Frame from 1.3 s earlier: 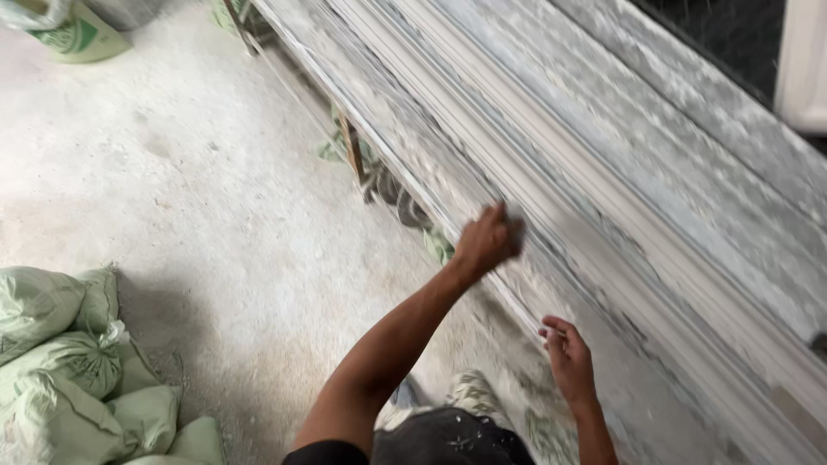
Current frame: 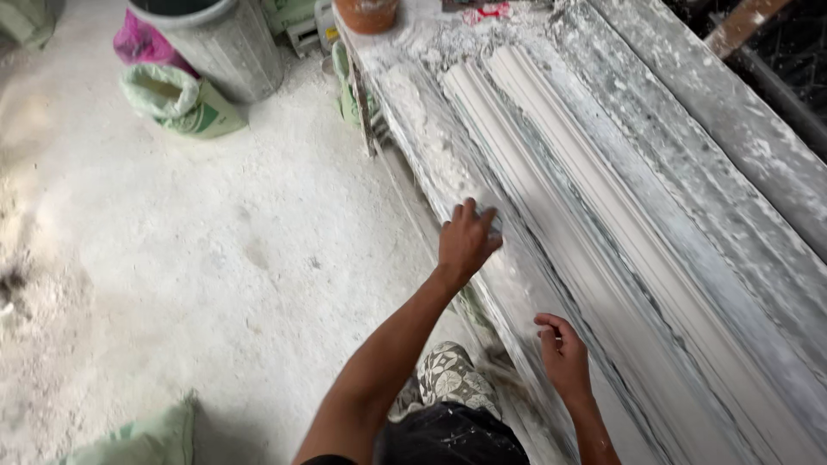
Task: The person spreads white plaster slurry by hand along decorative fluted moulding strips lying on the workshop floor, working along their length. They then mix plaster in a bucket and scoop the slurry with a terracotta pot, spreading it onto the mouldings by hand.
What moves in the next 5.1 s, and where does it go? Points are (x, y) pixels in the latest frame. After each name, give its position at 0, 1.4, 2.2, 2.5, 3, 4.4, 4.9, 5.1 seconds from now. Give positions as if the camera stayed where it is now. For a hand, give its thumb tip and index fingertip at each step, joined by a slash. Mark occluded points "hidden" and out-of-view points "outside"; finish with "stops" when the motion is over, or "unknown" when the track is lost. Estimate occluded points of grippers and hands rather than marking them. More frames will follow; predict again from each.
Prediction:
left hand: (496, 240)/(492, 213) (398, 60)/(396, 63) (367, 146)/(369, 139) (364, 159)/(363, 148) (383, 226)/(376, 209) outside outside outside
right hand: (544, 327)/(537, 316) (403, 137)/(418, 117) (408, 129)/(422, 109) (425, 159)/(438, 137) (465, 230)/(475, 200) outside outside outside

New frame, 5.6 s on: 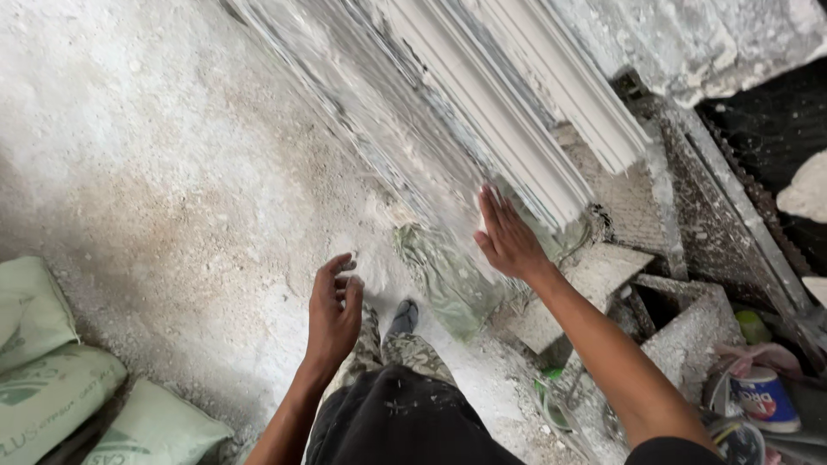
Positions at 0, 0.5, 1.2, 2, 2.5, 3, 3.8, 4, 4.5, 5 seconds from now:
left hand: (357, 280)/(349, 257) (382, 322)/(372, 298) (412, 325)/(403, 301) (401, 327)/(391, 304) (368, 276)/(358, 256) (343, 241)/(331, 221) (290, 147)/(284, 127) (214, 93)/(210, 75) outside outside
right hand: (477, 234)/(484, 194) (463, 225)/(474, 184) (472, 227)/(484, 188) (462, 243)/(469, 201) (371, 132)/(376, 80) (415, 162)/(417, 119) (295, 33)/outside outside outside outside

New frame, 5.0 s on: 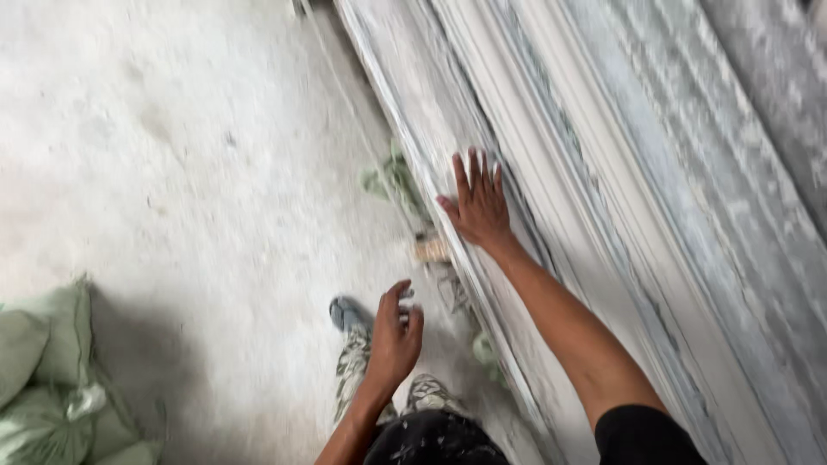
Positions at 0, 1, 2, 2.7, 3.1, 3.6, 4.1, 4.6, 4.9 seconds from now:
left hand: (417, 303)/(407, 276) (237, 2)/outside outside outside outside outside outside outside (404, 3)/(415, 14)
right hand: (441, 189)/(461, 144) outside outside outside outside outside outside outside (379, 13)/(389, 18)

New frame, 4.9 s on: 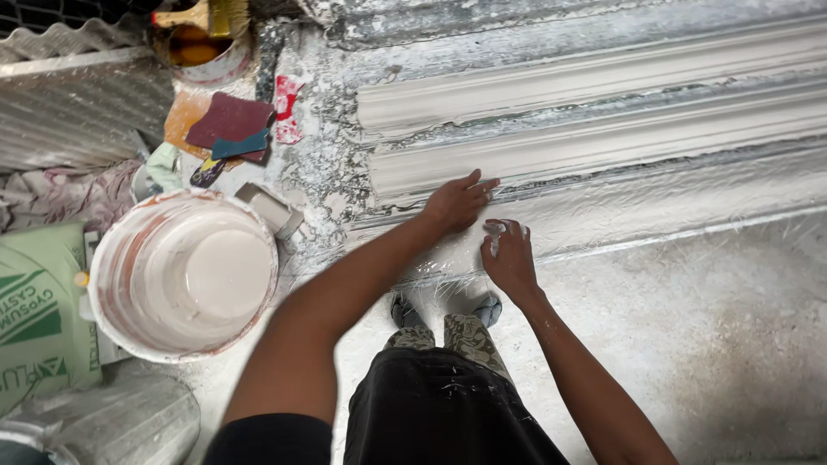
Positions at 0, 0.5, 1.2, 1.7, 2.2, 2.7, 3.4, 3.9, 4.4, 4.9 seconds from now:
left hand: (469, 211)/(475, 203) (373, 234)/(409, 219) (565, 198)/(593, 183) (693, 172)/(723, 158) (825, 153)/outside outside outside outside outside outside
right hand: (488, 240)/(485, 230) (445, 239)/(462, 213) (587, 237)/(610, 217) (709, 223)/(732, 206) (822, 203)/outside outside outside outside outside outside

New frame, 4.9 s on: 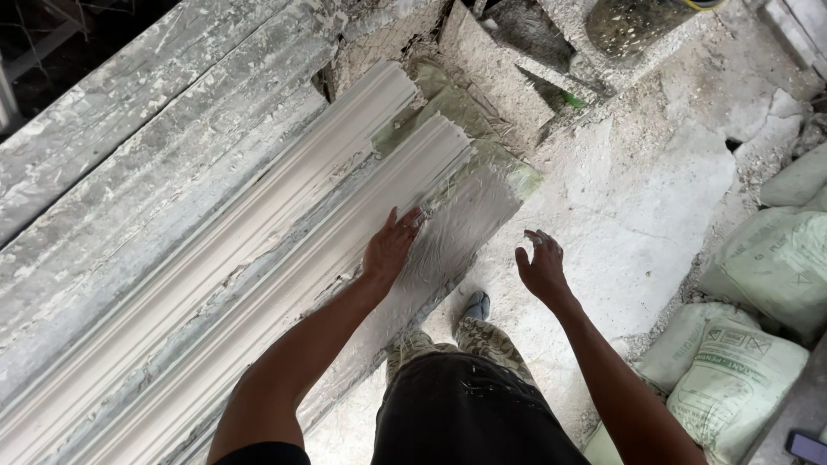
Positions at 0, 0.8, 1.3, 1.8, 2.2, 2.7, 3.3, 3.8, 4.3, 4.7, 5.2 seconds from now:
clump of plaster-soaked white fibres: hidden hidden (529, 155) (530, 115) (487, 88) (478, 182) (513, 161) (468, 194) (473, 190) (478, 181) (472, 187)
left hand: (398, 249)/(420, 224) (443, 207)/(466, 180) (506, 172)/(525, 143) (498, 150)/(513, 139) (457, 201)/(458, 183) (505, 216)/(485, 192) (490, 191)/(484, 192) (460, 206)/(454, 214) (492, 208)/(469, 204) (497, 210)/(472, 208) (517, 233)/(497, 234)
right hand: (516, 248)/(525, 227) (519, 241)/(528, 222) (525, 168)/(525, 149) (517, 115)/(514, 118) (479, 95)/(475, 90) (468, 173)/(467, 178) (511, 160)/(506, 166) (481, 203)/(462, 191) (481, 193)/(464, 184) (478, 184)/(465, 162) (497, 201)/(465, 189)

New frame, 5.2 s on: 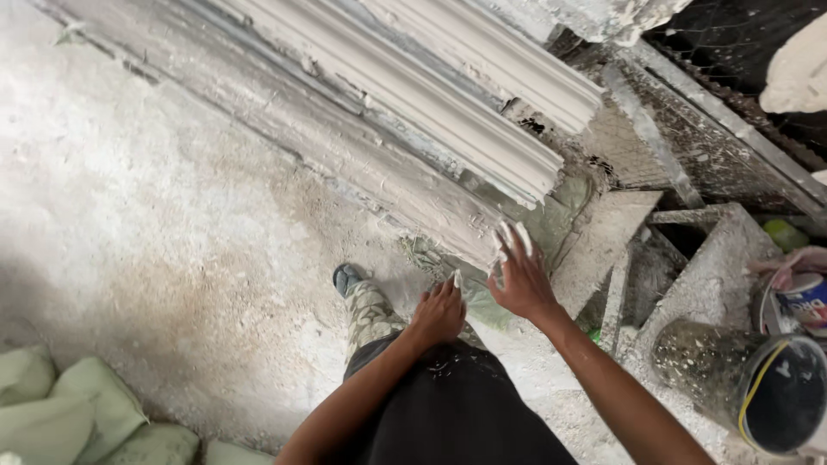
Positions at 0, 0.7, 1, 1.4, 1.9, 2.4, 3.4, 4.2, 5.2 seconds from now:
left hand: (465, 304)/(458, 285) (462, 295)/(448, 273) (472, 283)/(454, 261) (464, 267)/(443, 245) (448, 268)/(430, 250) (432, 265)/(421, 245) (341, 202)/(341, 182) (386, 230)/(372, 212) (373, 220)/(356, 201)
right hand: (495, 271)/(500, 233) (436, 241)/(428, 197) (443, 197)/(436, 172) (486, 225)/(480, 195) (454, 266)/(456, 217) (435, 246)/(435, 204) (393, 184)/(394, 142) (386, 211)/(377, 171) (382, 202)/(373, 164)

